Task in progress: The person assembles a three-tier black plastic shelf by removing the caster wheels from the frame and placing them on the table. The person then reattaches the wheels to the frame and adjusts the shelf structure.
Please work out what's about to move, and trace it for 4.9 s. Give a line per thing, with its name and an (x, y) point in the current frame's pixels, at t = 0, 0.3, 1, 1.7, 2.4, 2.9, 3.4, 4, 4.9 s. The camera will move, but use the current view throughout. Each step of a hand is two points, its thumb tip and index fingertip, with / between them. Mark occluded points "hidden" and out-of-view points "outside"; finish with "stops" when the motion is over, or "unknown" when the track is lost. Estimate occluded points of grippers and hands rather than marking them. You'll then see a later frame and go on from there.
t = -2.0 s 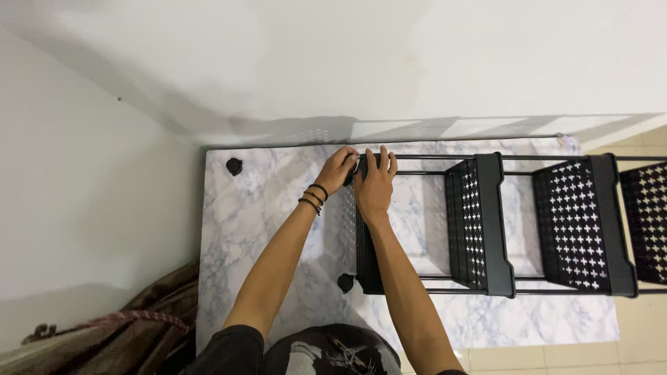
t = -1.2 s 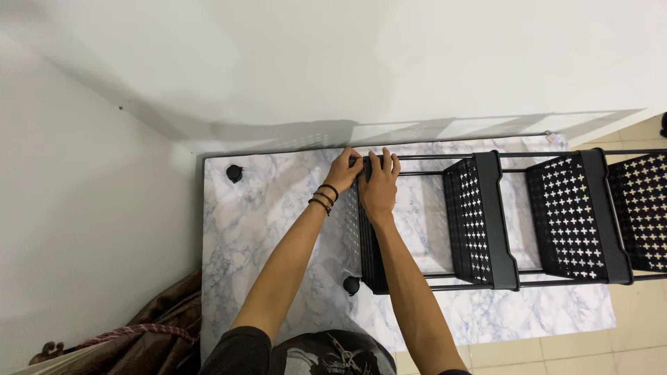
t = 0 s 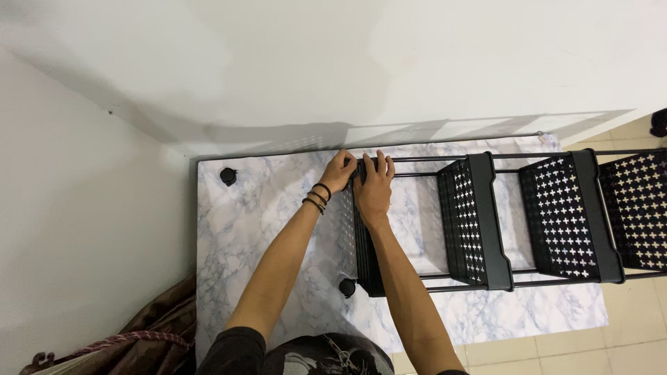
black caster wheel: (347, 165) (349, 164) (347, 162) (348, 163) (346, 163) (348, 162) (348, 163) (349, 170) (308, 185)
left hand: (356, 162)/(353, 162) (355, 162)/(352, 161) (355, 159)/(353, 161) (354, 164)/(351, 163) (353, 162)/(350, 163) (352, 163)/(349, 162) (353, 164)/(350, 163) (351, 158)/(352, 167) (308, 175)/(310, 177)

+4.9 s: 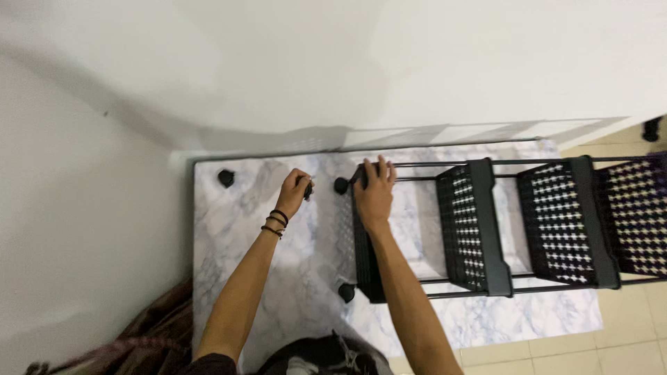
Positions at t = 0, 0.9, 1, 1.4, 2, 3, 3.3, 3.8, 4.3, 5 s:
black tiered plastic shelf: (518, 226) (476, 226) (476, 225) (469, 219) (474, 218) (495, 234) (495, 234) (490, 240) (491, 232) (493, 242)
black caster wheel: (307, 189) (248, 194) (248, 186) (253, 170) (257, 167) (238, 183) stops
black caster wheel: (341, 185) (341, 185) (341, 185) (341, 185) (341, 185) (341, 185) (341, 185) (341, 185) (318, 193) (314, 205)
left hand: (307, 178)/(309, 180) (264, 195)/(251, 185) (264, 188)/(250, 176) (266, 174)/(257, 163) (267, 173)/(255, 159) (326, 266)/(324, 250) (338, 295)/(336, 271) (350, 302)/(332, 271) (346, 292)/(333, 268) (341, 300)/(327, 280)
right hand: (358, 180)/(365, 160) (359, 181)/(369, 160) (359, 181)/(370, 161) (358, 180)/(369, 159) (360, 180)/(368, 159) (383, 203)/(392, 186) (381, 265)/(388, 246) (468, 305)/(493, 301) (456, 291)/(464, 279) (470, 285)/(473, 280)

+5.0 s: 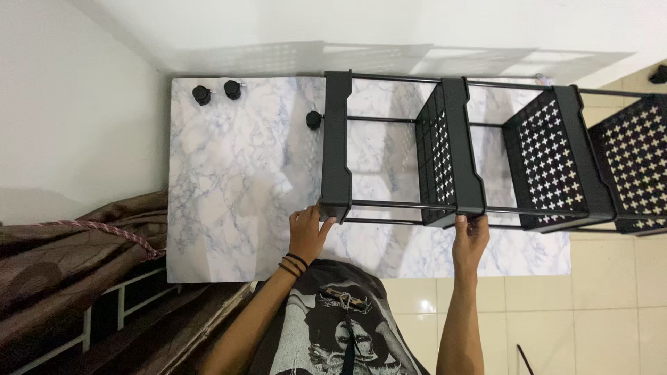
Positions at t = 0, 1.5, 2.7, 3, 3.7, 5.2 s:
black tiered plastic shelf: (490, 156) (514, 141) (508, 106) (500, 103) (481, 102) (484, 116)
black caster wheel: (314, 120) hidden (302, 160) (300, 162) (298, 169) (298, 169)
left hand: (333, 220)/(321, 201) (336, 142)/(315, 167) (318, 96)/(307, 120) (311, 102)/(309, 118) (309, 116)/(312, 128) (310, 115)/(314, 129)
right hand: (461, 215)/(464, 212) (487, 97)/(493, 119) (468, 50)/(497, 46) (426, 66)/(456, 47) (330, 103)/(351, 90) (330, 106)/(352, 118)

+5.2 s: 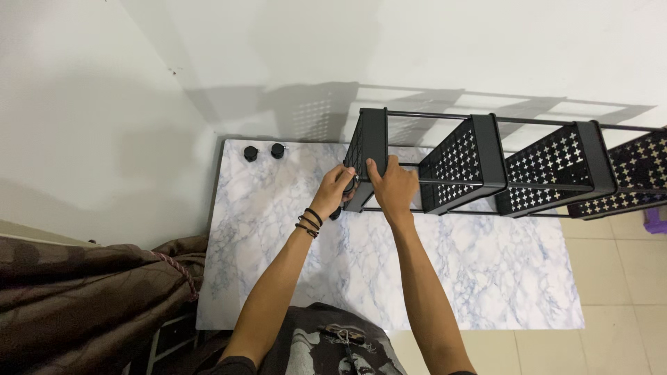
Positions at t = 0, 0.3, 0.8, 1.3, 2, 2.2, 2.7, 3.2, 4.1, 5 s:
left hand: (352, 168)/(354, 179) (353, 170)/(353, 180) (352, 171)/(352, 180) (353, 175)/(351, 181) (347, 171)/(349, 181) (349, 174)/(348, 180) (346, 171)/(348, 181) (352, 183)/(350, 178) stops

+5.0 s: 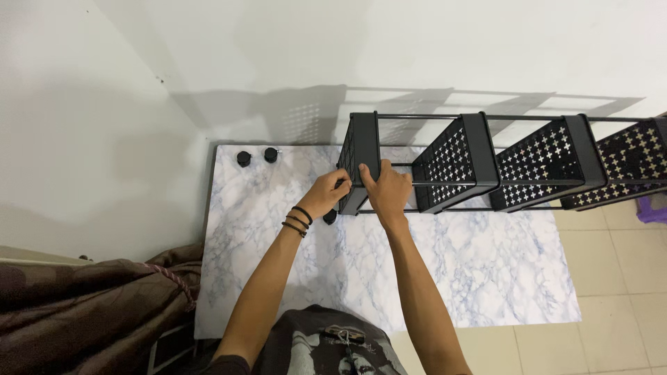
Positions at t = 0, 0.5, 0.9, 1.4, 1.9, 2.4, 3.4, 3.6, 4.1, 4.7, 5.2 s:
black tiered plastic shelf: (495, 166) (494, 165) (500, 161) (499, 166) (499, 166) (499, 166) (499, 166) (499, 166) (499, 166) (507, 170) (508, 170)
black caster wheel: (340, 185) (332, 184) (274, 202) (258, 201) (237, 175) (223, 166) stops
black caster wheel: (329, 217) (329, 217) (329, 217) (329, 217) (329, 217) (329, 217) (329, 217) (329, 217) (329, 217) (334, 222) (331, 236)
left hand: (349, 184)/(345, 187) (340, 183)/(337, 185) (280, 204)/(276, 193) (261, 200)/(254, 193) (238, 168)/(225, 168) (221, 157)/(215, 163) (219, 159)/(211, 162) (225, 175)/(217, 174) (326, 223)/(319, 212) (375, 211)/(353, 187) (368, 212)/(354, 192)
right hand: (362, 165)/(379, 174) (361, 165)/(378, 174) (370, 163)/(387, 163) (334, 176)/(348, 160) (284, 195)/(291, 181) (278, 200)/(285, 187) (289, 204)/(295, 190) (300, 213)/(306, 200) (383, 232)/(394, 222) (461, 205)/(469, 198) (482, 205)/(475, 198)

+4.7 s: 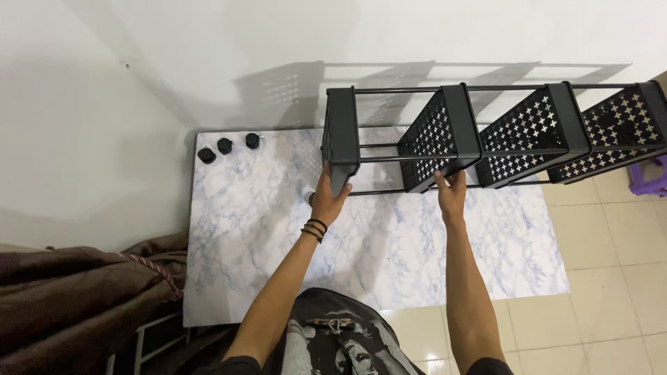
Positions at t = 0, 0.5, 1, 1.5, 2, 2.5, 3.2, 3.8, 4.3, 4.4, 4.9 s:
black tiered plastic shelf: (487, 140) (485, 138) (480, 153) (470, 164) (456, 146) (451, 139) (450, 139) (450, 132) (444, 132) (445, 134) (447, 138)
black caster wheel: (313, 199) (309, 211) (306, 225) (302, 240) (298, 216) (297, 209) (301, 208) (300, 198) (301, 199) (302, 200) (305, 203)
left hand: (348, 183)/(327, 162) (338, 183)/(325, 165) (324, 182)/(312, 167) (319, 162)/(308, 157) (312, 142)/(305, 132) (311, 132)/(305, 126) (313, 132)/(306, 130) (297, 164)/(298, 158) (310, 201)/(305, 186) (309, 202)/(305, 188) (311, 205)/(306, 196)
right hand: (436, 175)/(445, 167) (455, 172)/(449, 166) (450, 163)/(449, 180) (434, 141)/(433, 156) (416, 122)/(416, 127) (412, 115)/(411, 115) (412, 117)/(413, 115) (370, 146)/(381, 128) (322, 185)/(332, 180) (322, 186)/(332, 182) (323, 189)/(334, 186)

